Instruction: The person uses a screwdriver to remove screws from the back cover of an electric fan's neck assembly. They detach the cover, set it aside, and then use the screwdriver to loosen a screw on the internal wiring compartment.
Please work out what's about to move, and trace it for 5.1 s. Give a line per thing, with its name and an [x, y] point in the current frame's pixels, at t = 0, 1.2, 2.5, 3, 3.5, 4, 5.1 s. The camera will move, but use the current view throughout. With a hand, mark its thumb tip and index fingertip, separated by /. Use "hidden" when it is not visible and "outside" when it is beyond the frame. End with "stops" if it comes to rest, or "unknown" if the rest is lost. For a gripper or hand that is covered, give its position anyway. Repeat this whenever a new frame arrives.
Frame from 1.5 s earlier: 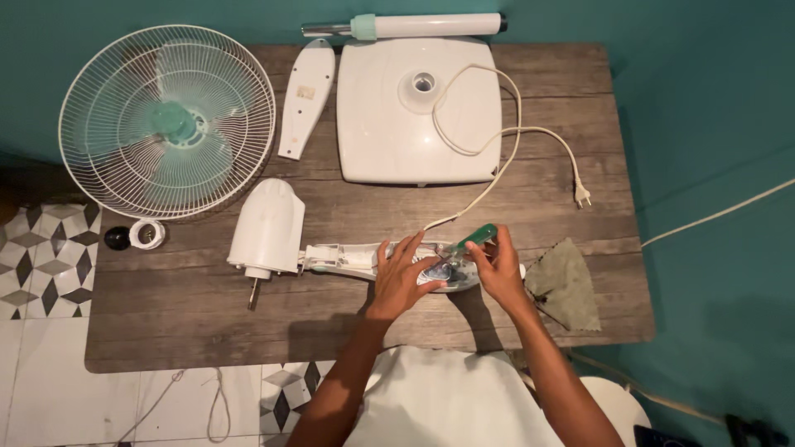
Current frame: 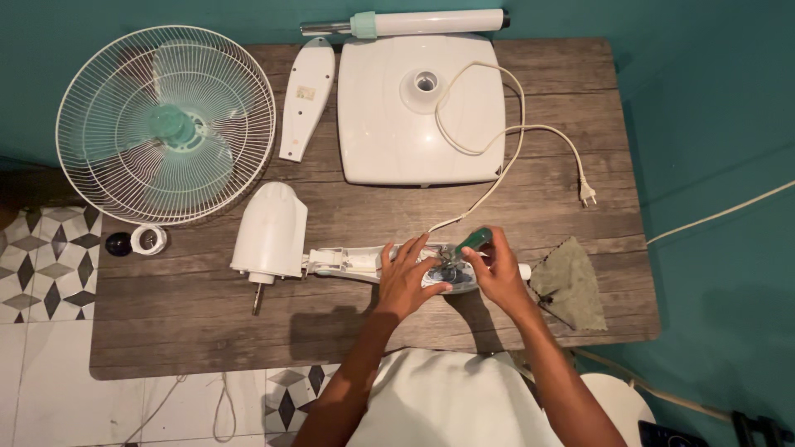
green-handled screwdriver: [471, 243] [448, 249] [447, 245] [445, 247] [438, 247] hidden [457, 252]
left hand: [450, 291]/[436, 267] [445, 259]/[442, 247] [442, 263]/[434, 248] [444, 268]/[429, 251] [444, 282]/[437, 248] [438, 200]/[455, 189] [462, 260]/[461, 219]
right hand: [465, 251]/[476, 236] [439, 240]/[454, 236] [432, 242]/[448, 230] [438, 235]/[453, 228] [429, 237]/[443, 234] [457, 228]/[452, 200] [471, 221]/[468, 203]

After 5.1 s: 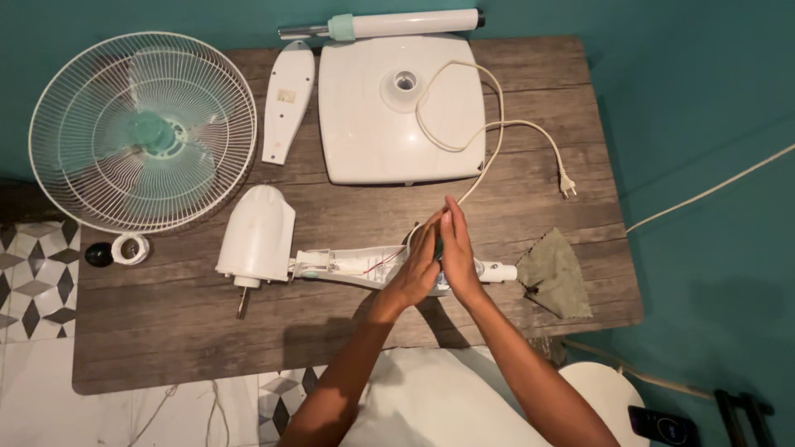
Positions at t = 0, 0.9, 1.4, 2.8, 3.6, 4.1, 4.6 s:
green-handled screwdriver: [439, 246] [443, 236] [434, 246] [420, 240] [427, 236] [422, 241] [431, 238]
left hand: [444, 254]/[441, 213] [445, 243]/[443, 216] [446, 249]/[430, 222] [431, 254]/[420, 235] [429, 254]/[414, 234] [423, 256]/[413, 233] [424, 256]/[413, 241]
right hand: [451, 214]/[448, 198] [479, 184]/[452, 177] [423, 222]/[446, 225] [413, 229]/[430, 226] [413, 239]/[426, 233] [420, 254]/[418, 231] [421, 243]/[434, 229]

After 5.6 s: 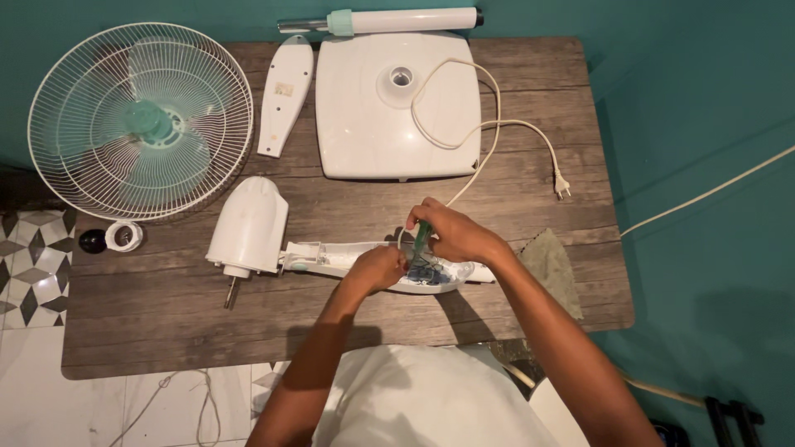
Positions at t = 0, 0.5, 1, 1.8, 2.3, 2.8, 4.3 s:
green-handled screwdriver: [421, 238] [428, 234] [438, 232] [426, 225] [418, 190] [304, 249] [186, 237]
small metal screw: hidden hidden hidden hidden [362, 237] [264, 274] hidden
left hand: [400, 269]/[401, 269] [408, 272]/[399, 262] [408, 277]/[405, 270] [402, 275]/[400, 268] [364, 244]/[356, 225] [271, 285]/[250, 265] [97, 253]/[98, 251]
right hand: [430, 247]/[413, 227] [428, 242]/[426, 220] [422, 235]/[434, 219] [423, 224]/[425, 208] [429, 173]/[432, 168] [283, 265]/[297, 268] [161, 247]/[173, 249]

